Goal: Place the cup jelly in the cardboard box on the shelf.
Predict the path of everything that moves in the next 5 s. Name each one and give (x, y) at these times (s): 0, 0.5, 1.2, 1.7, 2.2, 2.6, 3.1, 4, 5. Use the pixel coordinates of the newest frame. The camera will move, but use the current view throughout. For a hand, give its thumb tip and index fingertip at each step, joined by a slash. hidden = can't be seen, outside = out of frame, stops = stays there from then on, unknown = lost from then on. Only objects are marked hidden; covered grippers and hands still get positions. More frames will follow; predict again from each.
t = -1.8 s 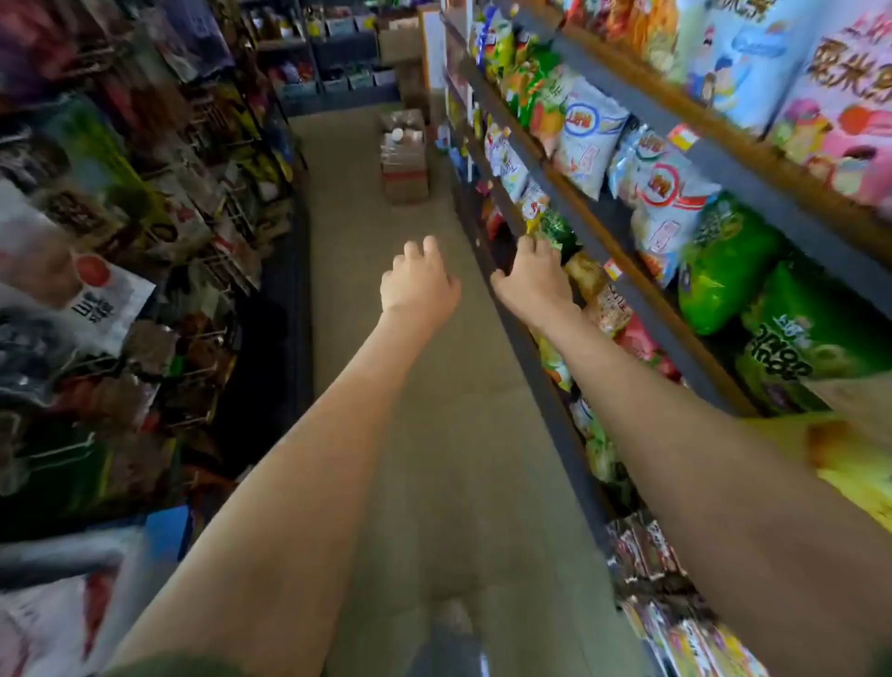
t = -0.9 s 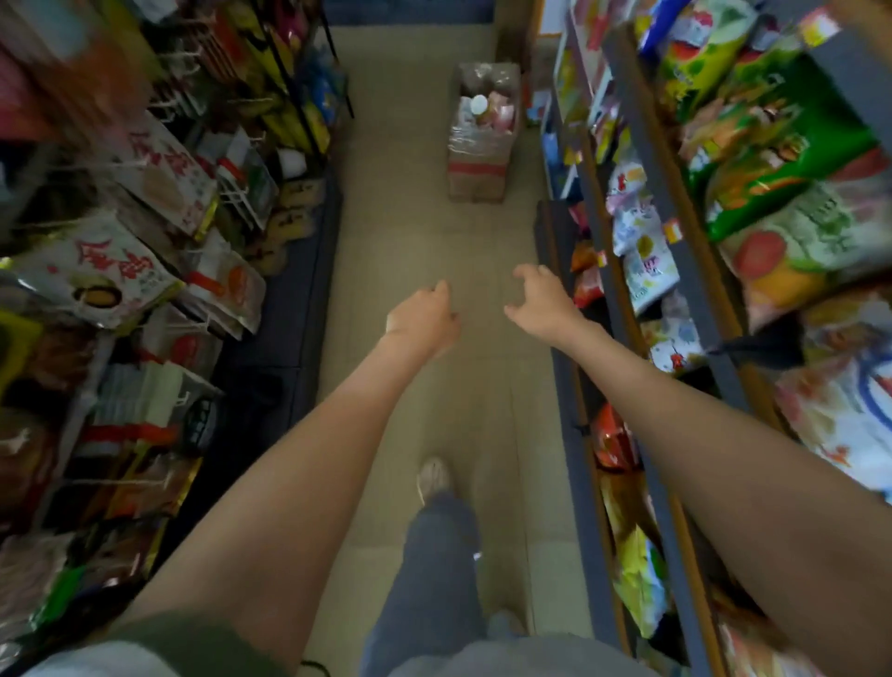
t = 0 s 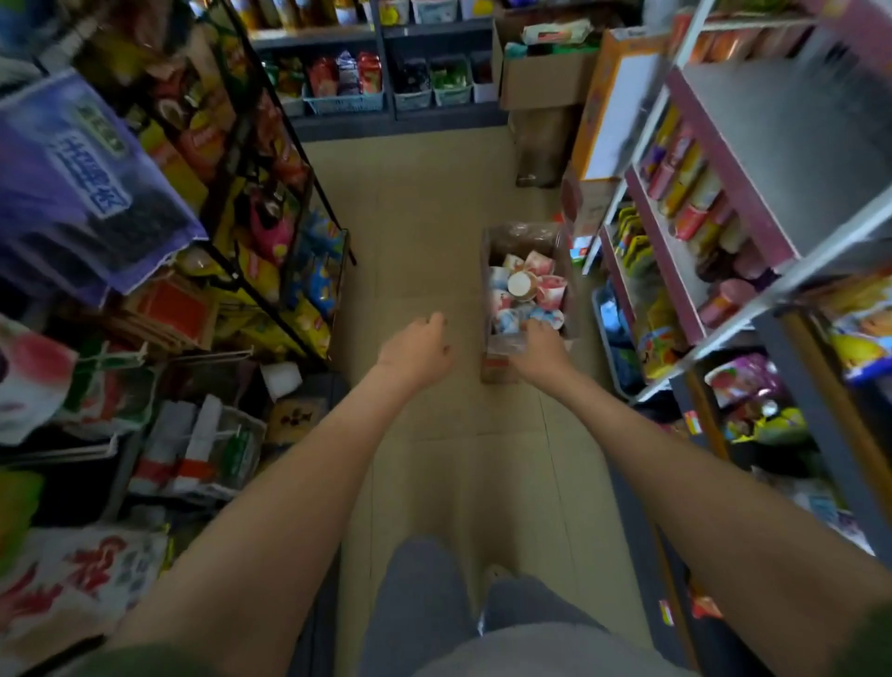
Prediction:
yellow jelly cup: (521, 285) (521, 285) (521, 285) (521, 285) (521, 285) (523, 285) (526, 232) outside (710, 35)
left hand: (449, 342)/(439, 320) (499, 218)/(501, 202) (544, 183)/(557, 181) (528, 206)/(540, 206) (512, 263)/(531, 256) (515, 284)/(533, 266) (514, 225)/(539, 219) outside (703, 22)/(729, 14)
right hand: (511, 352)/(523, 337) (551, 245)/(569, 249) (586, 228)/(603, 221) (537, 258)/(561, 258) (517, 293)/(546, 285) (519, 283)/(544, 275) (532, 217)/(558, 240) outside (683, 38)/(726, 50)

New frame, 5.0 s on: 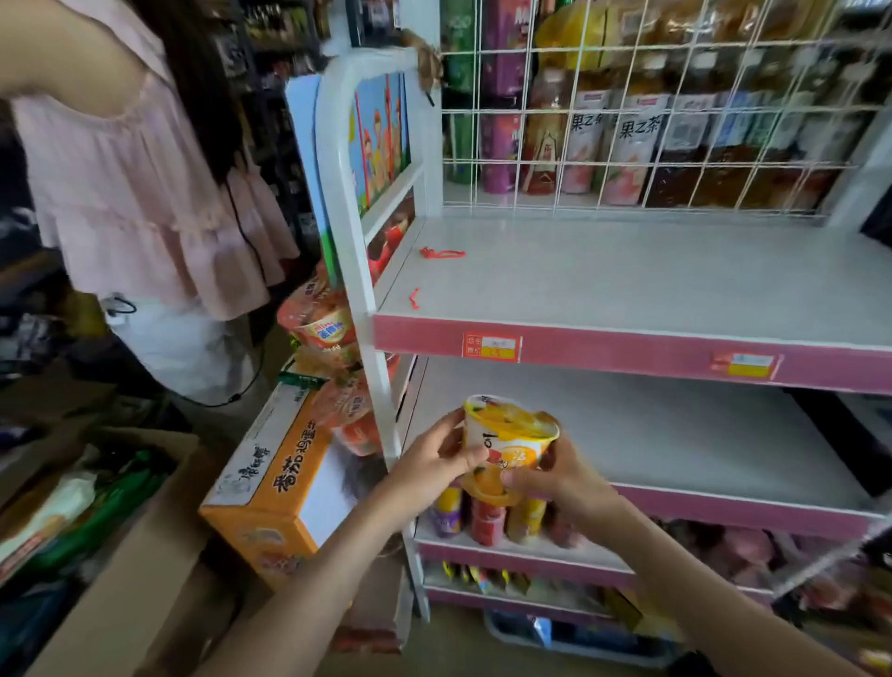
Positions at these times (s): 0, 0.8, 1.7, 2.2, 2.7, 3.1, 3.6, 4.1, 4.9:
yellow jelly cup: (507, 447) (503, 408) (479, 356) stops
yellow jelly cup: outside outside outside outside outside outside outside (585, 580) (472, 402)
pink jelly cup: outside outside outside outside outside outside (631, 628) (646, 506) (548, 392)
left hand: (486, 447)/(475, 404) (491, 408)/(480, 376) (496, 572)/(496, 553) outside outside outside (498, 629)/(548, 657) (581, 575)/(549, 546) (445, 374)/(449, 390)
right hand: (495, 487)/(517, 431) (487, 423)/(521, 380) (526, 563)/(523, 530) outside outside outside (633, 643)/(603, 665) (654, 503)/(595, 522) (552, 363)/(540, 380)

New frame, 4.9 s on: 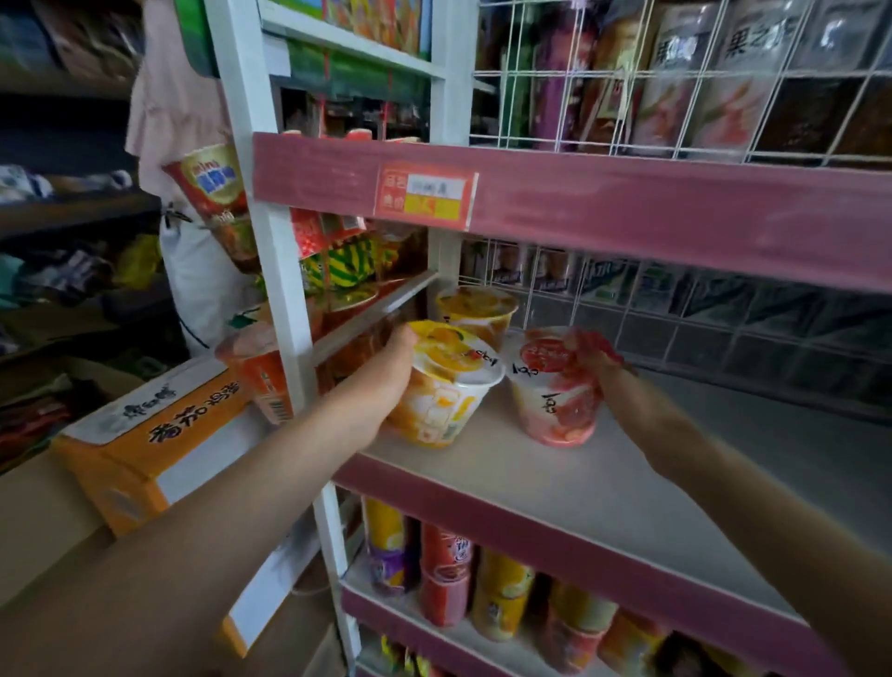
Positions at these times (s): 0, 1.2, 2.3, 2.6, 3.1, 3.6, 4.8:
yellow jelly cup: (443, 382) (449, 384) (661, 368) (661, 378) stops
pink jelly cup: (557, 385) (560, 346) (576, 347) (566, 343) stops
left hand: (405, 323)/(415, 359) (484, 390)/(456, 349) (562, 358)/(575, 313) (587, 437)/(572, 376) outside outside outside
right hand: (571, 341)/(550, 369) (516, 371)/(591, 348) (615, 391)/(683, 360) (659, 450)/(722, 384) outside outside outside

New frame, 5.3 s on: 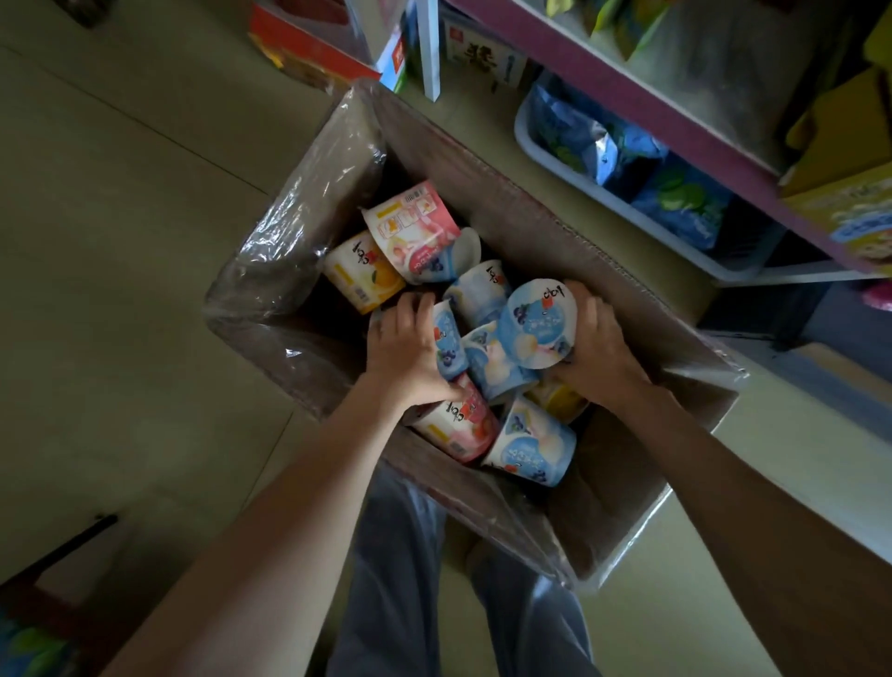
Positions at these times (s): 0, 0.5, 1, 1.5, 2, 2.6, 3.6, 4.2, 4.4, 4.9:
blue jelly cup: (538, 324) (503, 320) (563, 323) hidden hidden hidden hidden hidden hidden hidden
blue jelly cup: (438, 339) (433, 333) (432, 314) hidden hidden hidden hidden hidden hidden hidden
left hand: (466, 387)/(426, 291) (478, 359)/(415, 302) (477, 336)/(390, 295) unknown
right hand: (535, 369)/(570, 287) (485, 351)/(536, 275) (518, 328)/(573, 301) unknown

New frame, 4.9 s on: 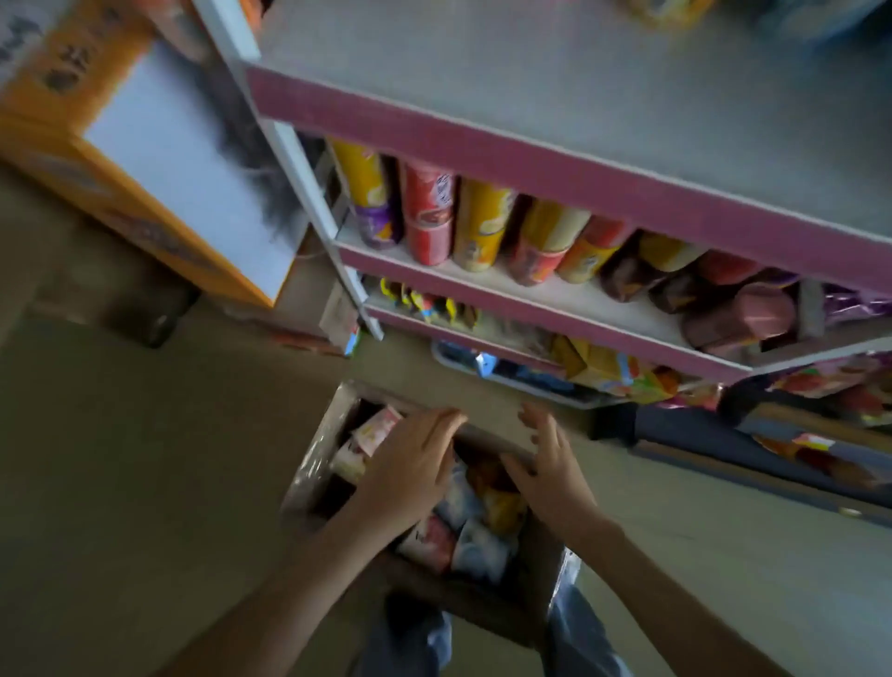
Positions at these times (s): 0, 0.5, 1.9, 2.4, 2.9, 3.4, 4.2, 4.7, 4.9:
pink jelly cup: (429, 542) (431, 534) (431, 509) (339, 402) (333, 29) outside outside outside outside
blue jelly cup: (481, 551) (465, 553) (491, 492) (449, 393) (529, 19) outside outside outside outside
left hand: (450, 439)/(460, 415) (425, 533)/(415, 505) (442, 491)/(396, 510) (368, 391)/(314, 373) (395, 21)/outside outside outside outside outside
right hand: (504, 456)/(518, 407) (467, 577)/(465, 513) (477, 519)/(502, 466) (440, 440)/(476, 342) (473, 82)/outside (530, 56)/outside outside outside outside

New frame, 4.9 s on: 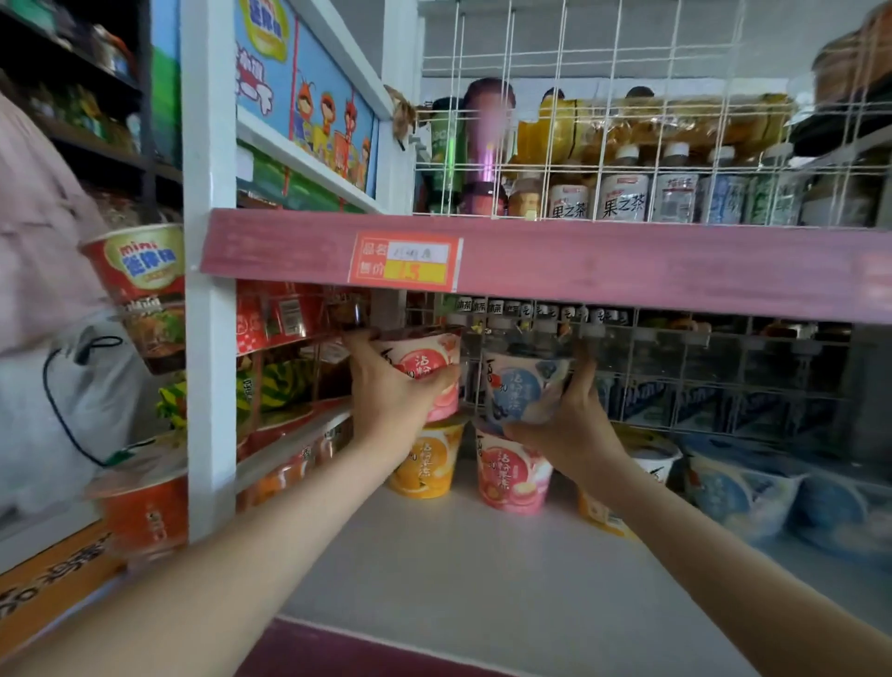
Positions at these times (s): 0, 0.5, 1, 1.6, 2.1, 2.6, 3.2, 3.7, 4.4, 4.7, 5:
left hand: (461, 369)/(383, 328) (465, 405)/(416, 327) (475, 466)/(443, 368) unknown
right hand: (496, 430)/(572, 345) (486, 412)/(543, 345) (475, 437)/(556, 351) unknown

